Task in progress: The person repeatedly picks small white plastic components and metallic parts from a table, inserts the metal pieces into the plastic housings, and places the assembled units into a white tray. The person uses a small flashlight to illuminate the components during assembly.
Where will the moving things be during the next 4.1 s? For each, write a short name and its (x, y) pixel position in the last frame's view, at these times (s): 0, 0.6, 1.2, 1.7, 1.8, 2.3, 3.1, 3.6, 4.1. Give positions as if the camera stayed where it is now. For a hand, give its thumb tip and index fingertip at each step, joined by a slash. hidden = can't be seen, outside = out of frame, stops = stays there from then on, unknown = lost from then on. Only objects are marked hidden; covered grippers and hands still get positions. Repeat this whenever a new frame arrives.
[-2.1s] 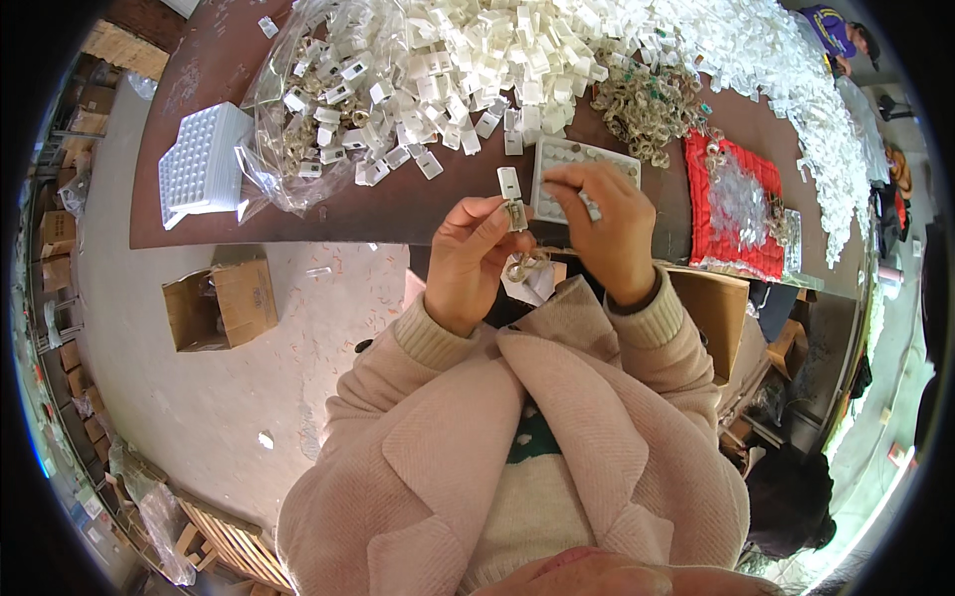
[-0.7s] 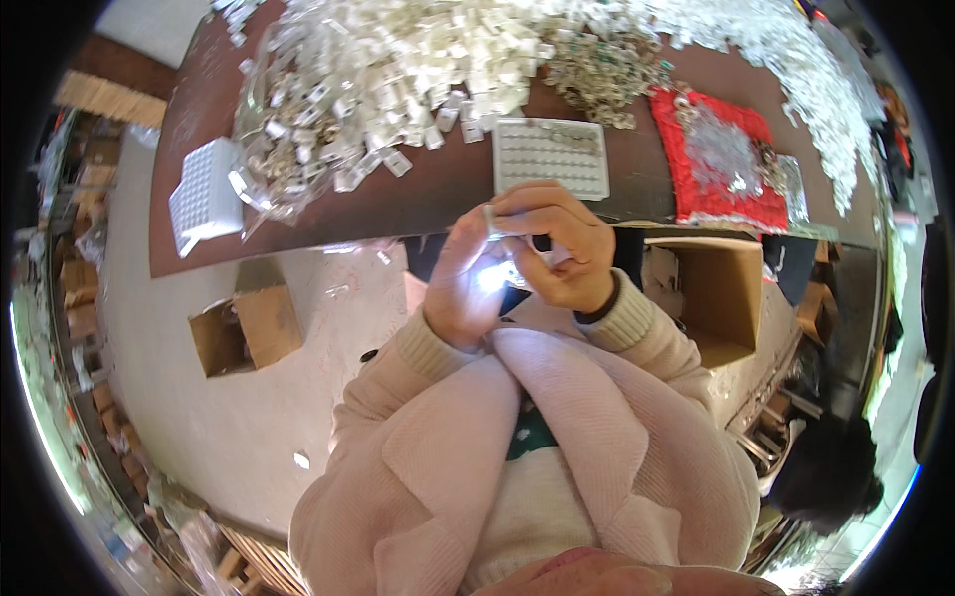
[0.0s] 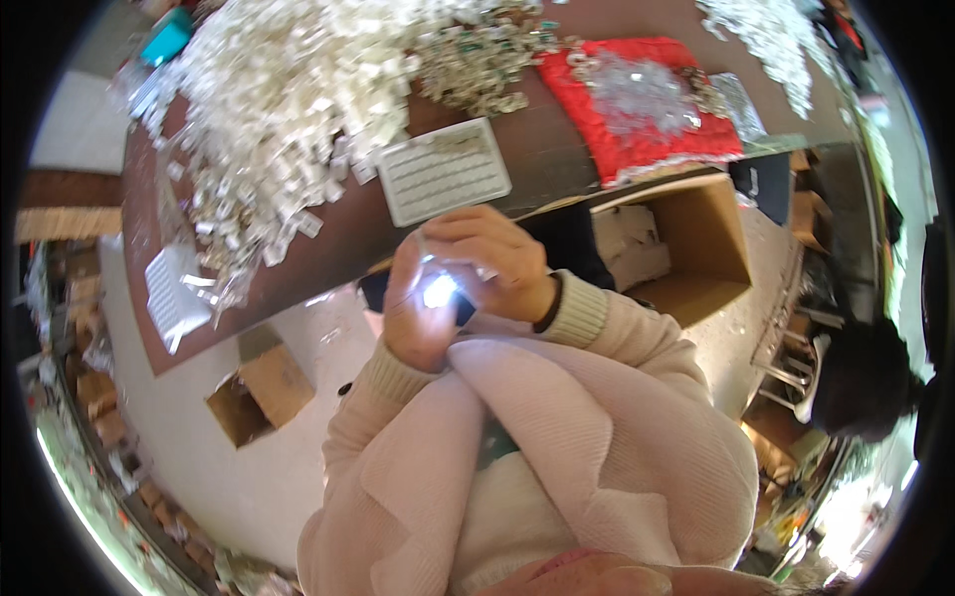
white hinged plastic housing: (421, 246) (452, 250) (451, 252) (442, 258) (443, 259) (375, 257) hidden hidden hidden
white hinged plastic housing: hidden hidden hidden hidden hidden hidden (336, 213) (406, 256) (400, 249)
bunch of metallic LED rings: (440, 289) (460, 293) (461, 293) (446, 297) (446, 298) (396, 284) (362, 290) (414, 315) (418, 303)
left hand: (402, 247)/(432, 229) (420, 246)/(442, 241) (423, 252)/(436, 232) (431, 264)/(426, 245) (432, 261)/(427, 245) (355, 259)/(361, 238) (328, 254)/(338, 237) (395, 268)/(408, 253) (388, 261)/(398, 245)
right hand: (441, 260)/(434, 248) (623, 152)/(622, 141) (483, 243)/(460, 227) (470, 259)/(450, 237) (472, 252)/(461, 237) (403, 233)/(396, 218) (349, 191)/(354, 182) (539, 92)/(537, 80) (570, 39)/(577, 39)

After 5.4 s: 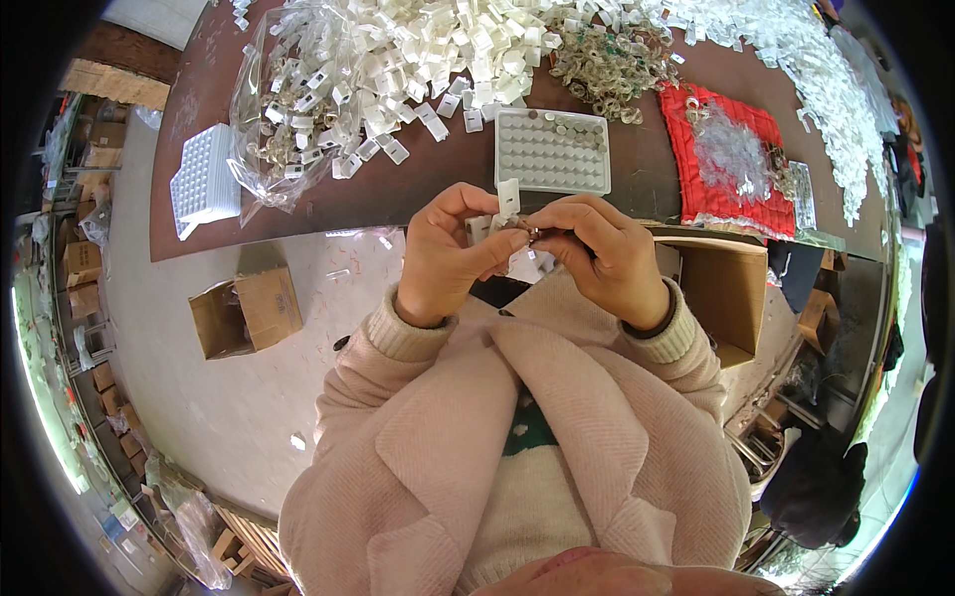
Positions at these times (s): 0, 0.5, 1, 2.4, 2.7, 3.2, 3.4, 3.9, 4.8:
white hinged plastic housing: (507, 206) (492, 186) (482, 197) (469, 192) (467, 187) (460, 182) (469, 183) (478, 180) (495, 187)
bunch of metallic LED rings: hidden (505, 257) hidden hidden hidden (489, 246) (491, 246) (498, 237) (508, 246)
metallic ring with small circuit board: (531, 232) (524, 206) (504, 210) (488, 235) (486, 244) hidden hidden hidden hidden
left hand: (516, 233)/(497, 209) (484, 204)/(481, 184) (496, 223)/(474, 208) (471, 217)/(458, 206) (463, 214)/(456, 204) (447, 196)/(451, 190) (452, 197)/(455, 192) (464, 199)/(464, 183) (478, 202)/(484, 192)
right hand: (546, 240)/(535, 214) (542, 209)/(542, 190) (524, 217)/(526, 202) (508, 223)/(513, 203) (494, 229)/(492, 205) (592, 154)/(591, 139) (587, 141)/(587, 130) (574, 139)/(574, 128) (552, 198)/(543, 171)

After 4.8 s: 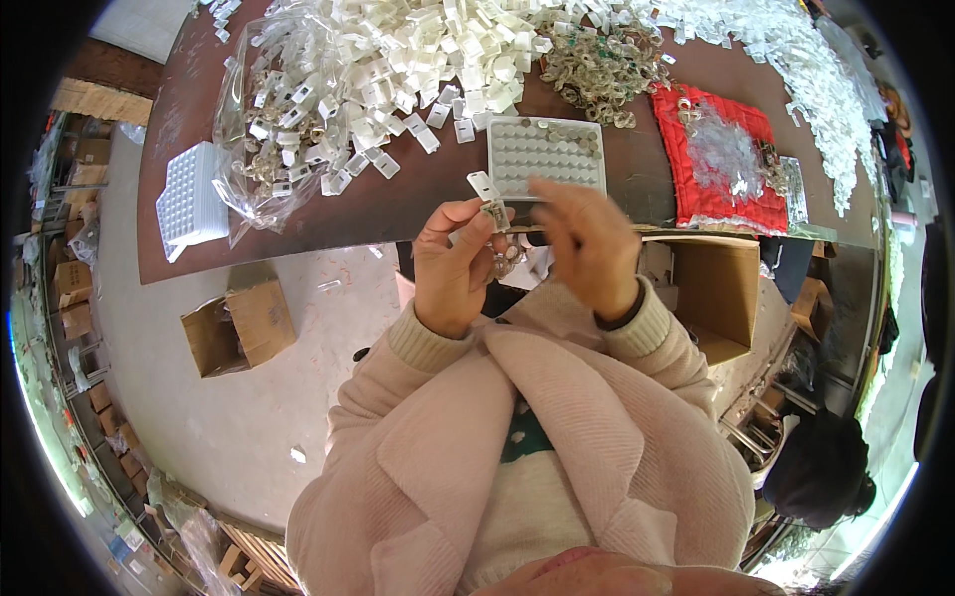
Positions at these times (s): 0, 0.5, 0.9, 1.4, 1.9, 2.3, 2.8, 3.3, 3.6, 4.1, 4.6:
white hinged plastic housing: (489, 200) (496, 197) (499, 210) (503, 221) (489, 230) (476, 231) (509, 232) (507, 230) (524, 232) (526, 240) (524, 240)
bunch of metallic LED rings: (506, 259) (506, 259) (507, 275) (501, 289) (493, 285) (485, 287) (515, 280) (511, 283) (524, 283) (527, 285) (515, 278)
left hand: (473, 215)/(479, 205) (481, 214)/(485, 201) (477, 223)/(487, 211) (480, 233)/(490, 223) (467, 221)/(492, 203) (451, 230)/(485, 216) (487, 214)/(512, 226) (491, 217)/(509, 227) (505, 227)/(524, 216) (507, 235)/(517, 217) (505, 237)/(510, 221)
right hand: (549, 209)/(540, 183) (582, 175)/(585, 164) (524, 221)/(517, 212) (512, 210)/(503, 197) (507, 248)/(498, 234) (496, 252)/(490, 232) (692, 171)/(694, 159) (668, 114)/(666, 110) (673, 149)/(671, 145) (544, 233)/(544, 225) (550, 235)/(547, 223)

